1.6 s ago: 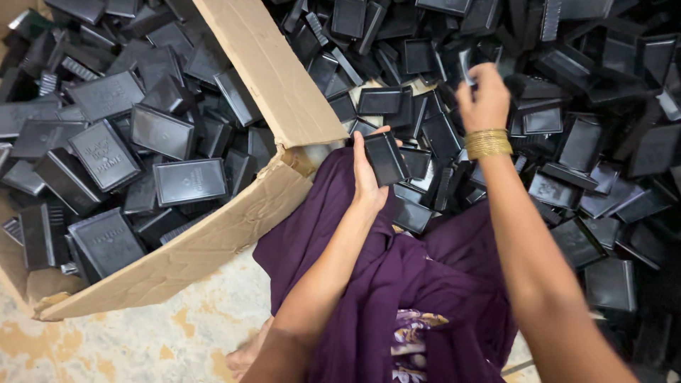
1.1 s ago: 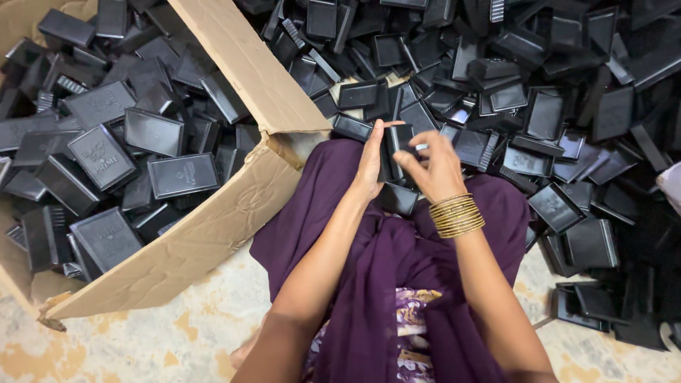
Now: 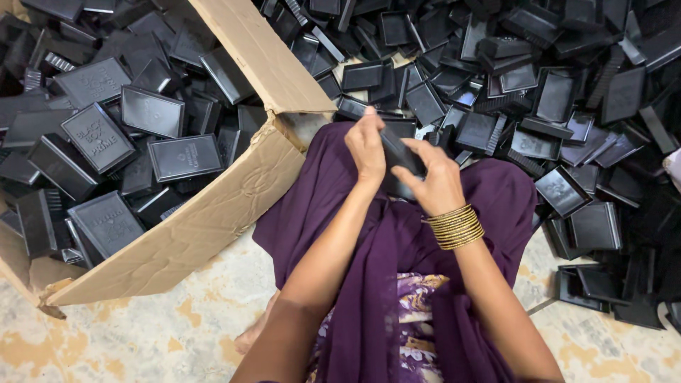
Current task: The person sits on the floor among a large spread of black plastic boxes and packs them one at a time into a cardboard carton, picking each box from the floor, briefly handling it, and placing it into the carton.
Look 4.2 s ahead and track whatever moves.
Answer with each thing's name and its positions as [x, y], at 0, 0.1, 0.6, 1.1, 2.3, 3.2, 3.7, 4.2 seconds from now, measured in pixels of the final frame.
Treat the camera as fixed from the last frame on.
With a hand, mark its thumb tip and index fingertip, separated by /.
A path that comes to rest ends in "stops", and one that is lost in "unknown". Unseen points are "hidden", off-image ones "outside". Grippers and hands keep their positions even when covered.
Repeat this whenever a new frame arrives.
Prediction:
black plastic box: [400, 152] [390, 150] [353, 81] hidden hidden hidden hidden hidden
black plastic box: hidden hidden hidden [509, 68] [426, 140] [429, 130] [429, 145] [405, 160]
left hand: [364, 111]/[382, 129] [356, 112]/[374, 134] [336, 117]/[357, 107] [346, 112]/[363, 108] [404, 119]/[419, 116] [406, 111]/[429, 100] [400, 109]/[419, 114] [365, 108]/[388, 139]
right hand: [399, 171]/[407, 143] [392, 175]/[402, 150] [381, 130]/[388, 96] [482, 83]/[523, 58] [441, 158]/[453, 132] [423, 153]/[443, 122] [432, 163]/[456, 130] [406, 176]/[421, 170]

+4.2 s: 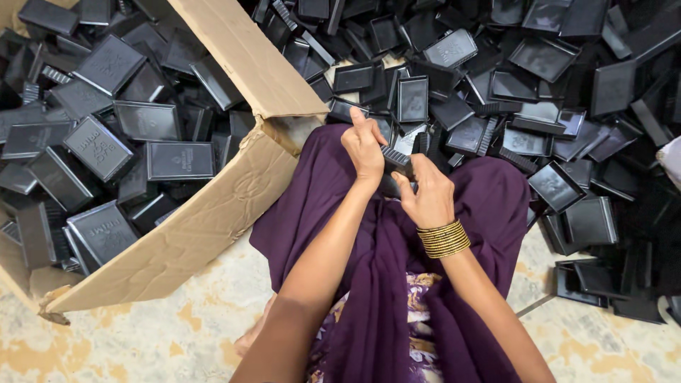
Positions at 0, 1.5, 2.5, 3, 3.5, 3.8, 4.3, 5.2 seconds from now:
black plastic box: [396, 160] [96, 129] stops
black plastic box: hidden [379, 116] [396, 120] [392, 154] hidden hidden hidden hidden
left hand: [354, 110]/[379, 140] [353, 100]/[374, 86] [374, 100]/[396, 89] [366, 113]/[369, 128] [319, 111]/[337, 110] [331, 109]/[344, 109] [357, 113]/[367, 113] [366, 113]/[378, 116]
right hand: [397, 176]/[412, 170] [439, 127]/[459, 107] [391, 144]/[411, 103] [389, 170]/[402, 154] [289, 174]/[304, 102] [543, 231]/[582, 226] [631, 247]/[614, 253] [599, 256]/[634, 269]

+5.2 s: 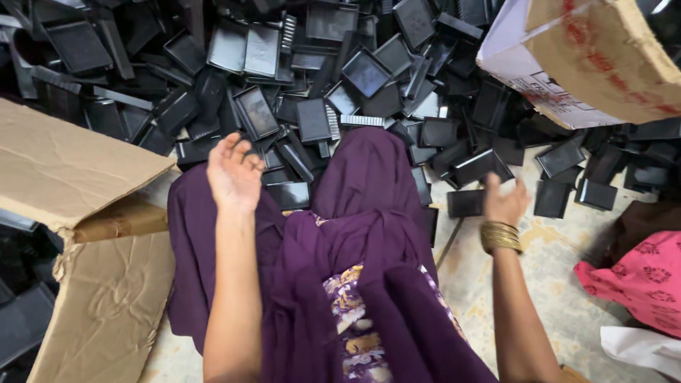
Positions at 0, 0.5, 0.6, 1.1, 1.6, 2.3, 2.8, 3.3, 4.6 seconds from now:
black plastic box half: hidden [421, 99] [402, 75] hidden hidden hidden hidden hidden hidden
black plastic box half: hidden hidden hidden hidden [436, 164] [369, 103] hidden hidden hidden
black plastic box: hidden hidden hidden hidden hidden hidden hidden [270, 100] [271, 153]
left hand: [221, 143]/[236, 139] [223, 142]/[237, 137] [230, 139]/[245, 135] [223, 144]/[239, 139] [232, 137]/[247, 133] [240, 135]/[246, 131] [232, 135]/[240, 129] [238, 128]/[244, 124] [247, 128]/[264, 101]
right hand: [483, 165]/[510, 161] [424, 102]/[442, 101] [389, 82]/[421, 74] [394, 163]/[398, 126] [424, 156]/[428, 153] [360, 92]/[363, 69] [287, 104]/[275, 51] [297, 101]/[285, 80] [294, 164]/[304, 112]

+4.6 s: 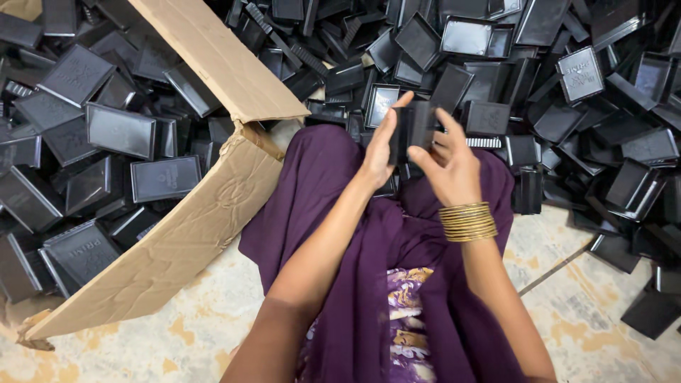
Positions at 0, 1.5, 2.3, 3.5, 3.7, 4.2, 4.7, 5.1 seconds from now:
black plastic box: [413, 132] hidden [14, 107] stops
black plastic box: hidden hidden [413, 115] [401, 125] [398, 129] [397, 128] [383, 148] [339, 102]
left hand: [389, 108]/[409, 93] [312, 118]/[335, 110] [345, 108]/[355, 107] [379, 102]/[395, 86] [376, 103]/[391, 86] [377, 105]/[390, 85] [351, 111]/[366, 125] [324, 113]/[346, 105]
right hand: [415, 153]/[444, 114] [325, 132]/[316, 98] [405, 127]/[429, 100] [395, 138]/[415, 104] [391, 145]/[410, 108] [388, 150]/[408, 108] [383, 167]/[391, 144] [351, 130]/[355, 99]

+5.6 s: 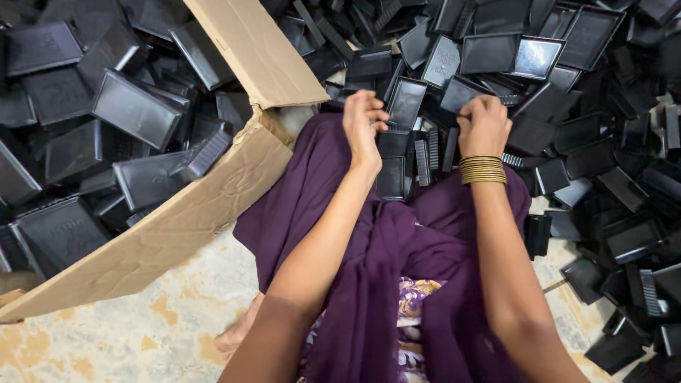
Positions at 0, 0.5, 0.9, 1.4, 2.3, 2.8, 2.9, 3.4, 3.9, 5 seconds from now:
black plastic box: [466, 98] [381, 115] [390, 119] [417, 133] [418, 129] [396, 150] [395, 151] [126, 121] [64, 172] [64, 172]
black plastic box lid: [490, 53] [489, 53] [432, 93] [427, 132] hidden hidden hidden hidden hidden hidden
black plastic box: hidden hidden hidden [533, 62] [533, 62] [533, 62] [533, 62] [533, 62] [495, 39] [412, 142]
left hand: [362, 93]/[370, 90] [349, 91]/[378, 83] [364, 90]/[395, 88] [389, 94]/[419, 98] [396, 100]/[418, 89] [362, 100]/[380, 127] [360, 98]/[378, 127] [329, 103]/[346, 88] [331, 102]/[354, 100] [393, 98]/[417, 99]
right hand: [453, 118]/[462, 107] [492, 73]/[490, 41] [454, 93]/[433, 111] [409, 149]/[437, 127] [400, 155]/[430, 110] [398, 173]/[406, 149] [398, 173]/[407, 155] [326, 103]/[326, 50] [481, 40]/[495, 29] [405, 160]/[422, 132]

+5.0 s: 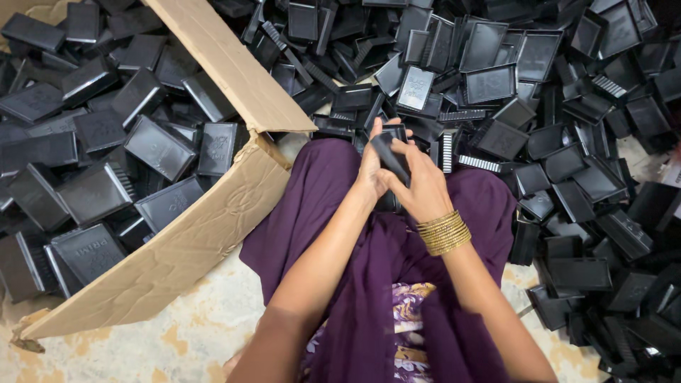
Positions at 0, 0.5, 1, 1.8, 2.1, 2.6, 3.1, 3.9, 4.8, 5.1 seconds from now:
black plastic box: [390, 152] [398, 144] [391, 145] [387, 158] [158, 146] [120, 247] stops
black plastic box: hidden hidden hidden hidden hidden [392, 167] [374, 133] [387, 139] [391, 136] [376, 163]
left hand: [374, 121]/[397, 121] [370, 120]/[400, 115] [364, 120]/[389, 112] [321, 129]/[357, 130] [311, 138]/[339, 128] [374, 125]/[382, 128] [346, 117]/[369, 104] [362, 118]/[384, 109] [362, 119]/[384, 110] [345, 120]/[367, 148]
right hand: [387, 170]/[400, 144] [396, 157]/[417, 124] [389, 166]/[408, 128] [395, 160]/[397, 147] [327, 160]/[324, 127] [404, 170]/[413, 165] [430, 121]/[429, 106] [387, 168]/[404, 137] [390, 157]/[406, 127] [382, 183]/[387, 164]

